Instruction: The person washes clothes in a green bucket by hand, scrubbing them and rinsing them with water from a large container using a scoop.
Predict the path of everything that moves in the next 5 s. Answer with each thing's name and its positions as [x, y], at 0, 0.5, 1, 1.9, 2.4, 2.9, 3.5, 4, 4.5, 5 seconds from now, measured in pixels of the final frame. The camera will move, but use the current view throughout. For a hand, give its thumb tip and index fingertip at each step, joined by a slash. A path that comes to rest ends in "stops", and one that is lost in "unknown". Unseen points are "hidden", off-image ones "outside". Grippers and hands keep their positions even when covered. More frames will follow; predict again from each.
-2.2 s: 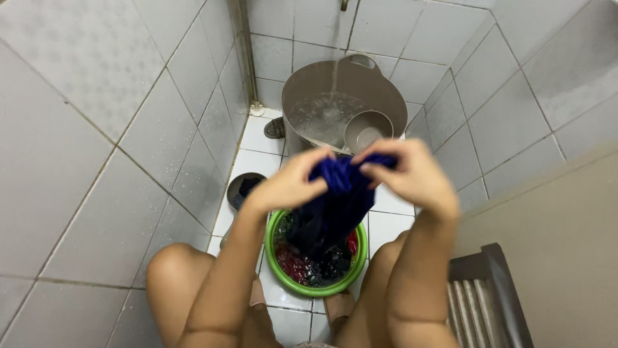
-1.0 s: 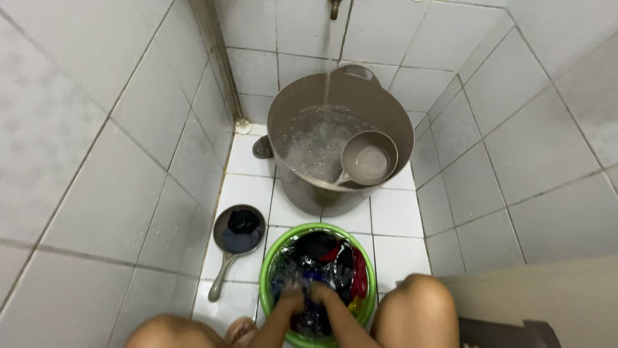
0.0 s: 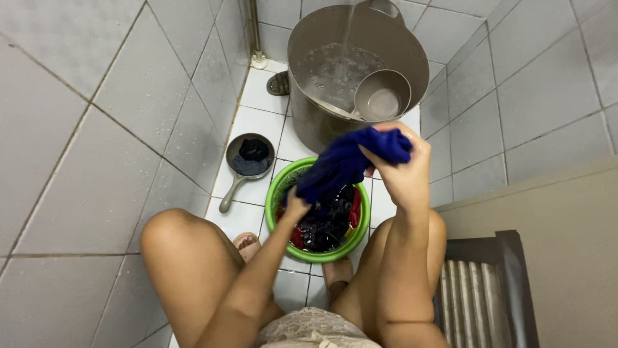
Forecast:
blue garment: [346, 162] [321, 186] [314, 187] [319, 189] [321, 187] [314, 199] [299, 173] [243, 152] stops
left hand: [318, 192]/[309, 173] [325, 196]/[312, 169] [299, 181]/[300, 160] [320, 189]/[317, 161] [317, 169]/[308, 168] [296, 185]/[303, 187] [283, 149]/[277, 152] [264, 167]/[261, 154] [311, 216]/[311, 198] [308, 207]/[308, 203]
right hand: [362, 149]/[371, 136] [340, 172]/[322, 173] [333, 183]/[318, 181] [330, 178]/[313, 177] [337, 181]/[333, 176] [323, 191]/[326, 184] [329, 176]/[341, 173] [360, 182]/[368, 180] [375, 177]/[379, 173] [367, 178]/[370, 175]

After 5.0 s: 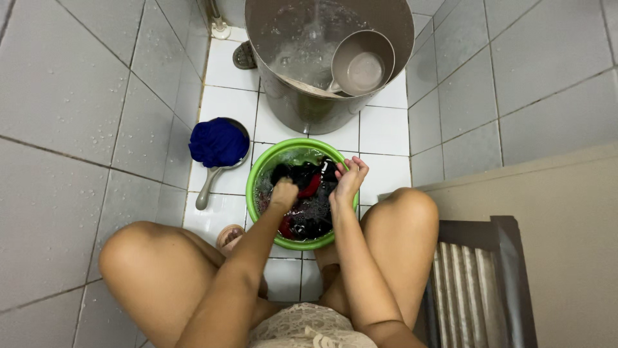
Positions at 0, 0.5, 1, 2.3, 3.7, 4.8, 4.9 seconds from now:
black garment with red stripe: [299, 179] [265, 210] [267, 232] [277, 213] [241, 144] [280, 166] [281, 162]
left hand: [292, 195]/[292, 191] [287, 138]/[293, 137] [262, 151]/[271, 150] [269, 182]/[267, 167] [268, 159]/[272, 155] [280, 196]/[282, 194] [280, 201]/[279, 200]
right hand: [351, 161]/[354, 158] [321, 168]/[327, 157] [340, 155]/[341, 160] [313, 176]/[327, 154] [323, 163]/[327, 158] [299, 205]/[292, 191] [298, 207]/[290, 192]

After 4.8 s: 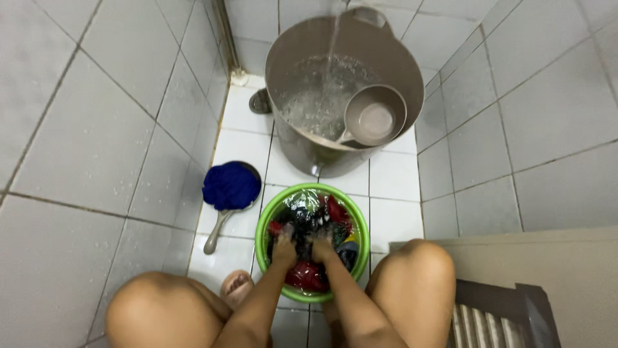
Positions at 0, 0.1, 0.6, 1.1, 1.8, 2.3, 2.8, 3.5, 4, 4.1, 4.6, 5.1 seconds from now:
black garment with red stripe: [303, 235] [304, 231] [303, 250] [341, 283] [303, 240] [304, 236] [304, 265] [326, 269] [305, 228] [307, 228] [304, 228] [311, 223]
left hand: [294, 245]/[296, 243] [293, 250]/[292, 249] [296, 235]/[296, 224] [291, 288]/[246, 273] [298, 275]/[302, 266] [302, 269]/[299, 252] [277, 256]/[288, 249] [293, 256]/[307, 246] [297, 262]/[296, 249] [297, 263]/[297, 251] [300, 242]/[297, 237] [294, 242]/[284, 201]
right hand: [312, 255]/[306, 239] [312, 257]/[304, 241] [317, 253]/[311, 238] [444, 272]/[430, 245] [317, 273]/[302, 252] [300, 259]/[291, 238] [334, 258]/[317, 252] [366, 276]/[350, 256] [307, 262]/[305, 249] [304, 262]/[304, 252] [307, 252]/[306, 235] [309, 213]/[311, 201]

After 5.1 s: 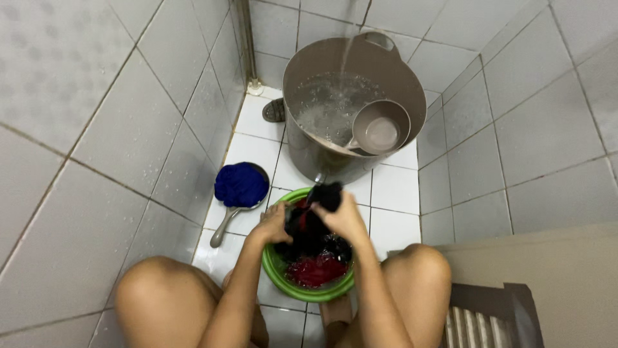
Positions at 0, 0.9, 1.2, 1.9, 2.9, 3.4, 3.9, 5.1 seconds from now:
black garment with red stripe: [314, 220] [317, 227] [323, 245] [310, 231] [307, 226] [300, 235] [296, 237] [226, 177]
left hand: [296, 239]/[290, 200] [343, 245]/[334, 225] [334, 261]/[334, 233] [292, 208]/[296, 202] [283, 201]/[284, 202] [287, 224]/[297, 226] [275, 222]/[282, 224] [220, 202]/[218, 205]
right hand: [314, 209]/[317, 199] [331, 216]/[321, 217] [327, 226]/[312, 225] [332, 219]/[315, 217] [330, 220]/[323, 212] [300, 243]/[310, 224] [299, 233]/[311, 220] [247, 203]/[245, 183]

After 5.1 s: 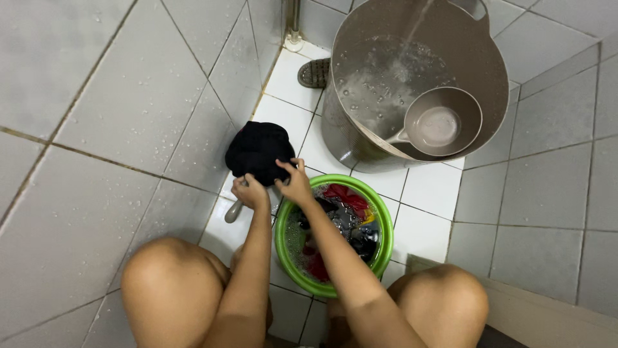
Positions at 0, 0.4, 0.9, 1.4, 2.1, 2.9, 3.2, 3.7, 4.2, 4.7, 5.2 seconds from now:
black garment with red stripe: [260, 153] [261, 150] [270, 153] [276, 151] stops
red, black and yellow garment: [340, 220] [340, 220] [340, 220] [340, 237] [359, 297] [393, 313] [388, 314] [352, 284] [361, 283] [355, 307] [362, 286]
gray plastic scoop: [237, 209] [237, 209] [262, 213] [272, 190] stops
left hand: [248, 175]/[245, 177] [256, 173]/[235, 168] [274, 186]/[251, 186] [314, 256]/[312, 231] [356, 243]/[361, 238] [347, 241]/[354, 246] [345, 241]/[359, 229] [341, 218]/[338, 225] [355, 259]/[339, 233] [351, 247]/[344, 240] [333, 256]/[340, 227]
right hand: [278, 184]/[278, 161] [282, 195]/[281, 162] [295, 186]/[305, 161] [324, 261]/[330, 230] [378, 234]/[382, 234] [470, 269]/[466, 266] [462, 271]/[453, 268] [368, 263]/[381, 228] [375, 231]/[370, 232] [357, 264]/[372, 229] [394, 247]/[397, 249]

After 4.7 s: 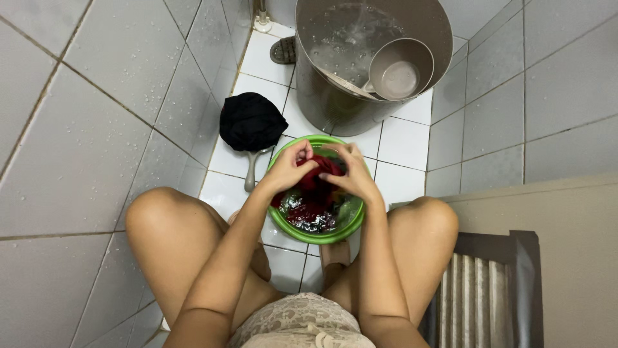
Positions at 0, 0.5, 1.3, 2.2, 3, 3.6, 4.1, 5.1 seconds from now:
red, black and yellow garment: [315, 186] [323, 180] [312, 185] [322, 174] [318, 177] [304, 174] [307, 180] [364, 135]
left hand: [316, 166]/[309, 160] [306, 187]/[309, 162] [301, 198]/[308, 183] [304, 168]/[312, 158] [320, 178]/[321, 166] [295, 188]/[298, 182] [293, 192]/[290, 191] [360, 141]/[357, 109]
right hand: [322, 176]/[330, 142] [350, 155]/[353, 156] [310, 201]/[312, 183] [346, 172]/[344, 161] [329, 174]/[333, 167] [300, 191]/[306, 181] [304, 196]/[301, 190] [346, 154]/[360, 99]

